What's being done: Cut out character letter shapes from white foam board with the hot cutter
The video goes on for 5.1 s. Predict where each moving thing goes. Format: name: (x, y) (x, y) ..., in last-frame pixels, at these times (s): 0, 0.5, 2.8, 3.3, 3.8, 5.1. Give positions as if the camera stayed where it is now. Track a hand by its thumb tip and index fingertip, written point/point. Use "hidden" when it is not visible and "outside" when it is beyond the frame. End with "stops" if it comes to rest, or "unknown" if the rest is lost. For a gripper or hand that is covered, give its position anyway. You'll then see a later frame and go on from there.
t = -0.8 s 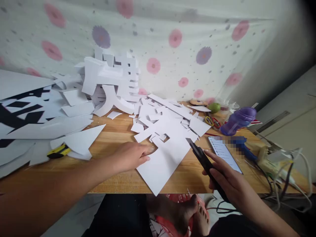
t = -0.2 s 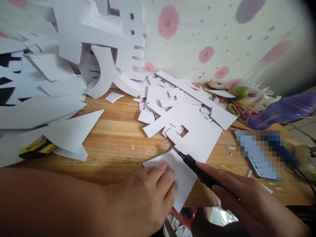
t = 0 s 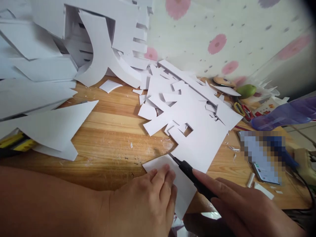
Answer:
black utility knife: (197, 180) (192, 178) hidden hidden outside (282, 190)
large white foam board with character cutouts: (194, 132) (194, 132) (194, 132) (194, 132) (194, 132) (225, 113)
left hand: (173, 210)/(177, 188) (167, 200)/(176, 187) (166, 207)/(176, 187) (160, 209)/(174, 189) (168, 199)/(169, 187) (172, 197)/(176, 200)

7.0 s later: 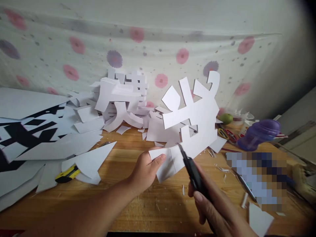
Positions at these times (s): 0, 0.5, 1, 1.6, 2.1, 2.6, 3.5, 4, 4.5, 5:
black utility knife: hidden (194, 196) (198, 200) (195, 199) (191, 195) (191, 195) (189, 196) (188, 198) (187, 195) (183, 184)
large white foam board with character cutouts: (194, 124) (203, 132) (206, 136) (208, 137) (209, 138) (209, 137) (210, 140) (209, 141) (205, 137) (204, 136)
left hand: (166, 154)/(168, 156) (171, 163)/(171, 168) (173, 166)/(171, 174) (172, 166)/(170, 174) (172, 166)/(169, 175) (173, 165)/(167, 175) (173, 166)/(163, 175) (172, 165)/(164, 174) (173, 161)/(176, 158) (175, 158)/(169, 160)

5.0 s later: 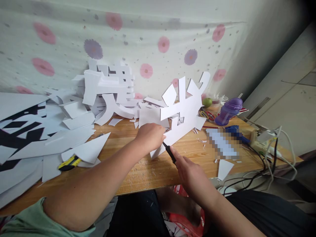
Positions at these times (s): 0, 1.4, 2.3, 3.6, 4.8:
black utility knife: (171, 153) (176, 162) (170, 168) (166, 165) hidden
large white foam board with character cutouts: (185, 115) (166, 140) (169, 135) stops
left hand: (163, 136)/(158, 138) (151, 145)/(148, 152) (153, 174)/(154, 164) (156, 178)/(155, 163) (157, 187)/(152, 164)
right hand: (178, 164)/(171, 147) (187, 177)/(176, 156) (184, 180)/(168, 164) (192, 185)/(167, 165) unknown

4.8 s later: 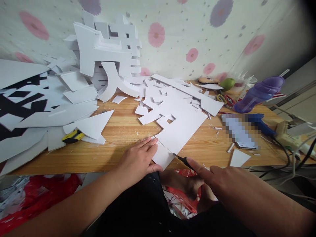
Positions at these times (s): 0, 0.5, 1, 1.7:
black utility knife: hidden hidden (194, 171) (202, 172)
small white foam board offcut: hidden (162, 157) (163, 156) (128, 136)
left hand: (160, 169)/(157, 147) (160, 169)/(156, 146) (162, 169)/(158, 144) (140, 143)/(138, 128)

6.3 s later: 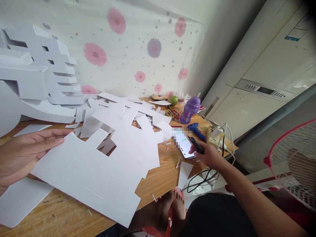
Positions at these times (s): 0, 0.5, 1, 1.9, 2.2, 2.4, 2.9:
black utility knife: (197, 146) (208, 142) (199, 144) (206, 142) (201, 144) (198, 145) (175, 173)
large white foam board with character cutouts: hidden (124, 165) (132, 176) (127, 153) (113, 124) (115, 123) (123, 146)
right hand: (197, 154)/(192, 151) (195, 143)/(193, 139) (185, 150)/(188, 147) (190, 142)/(191, 139) unknown

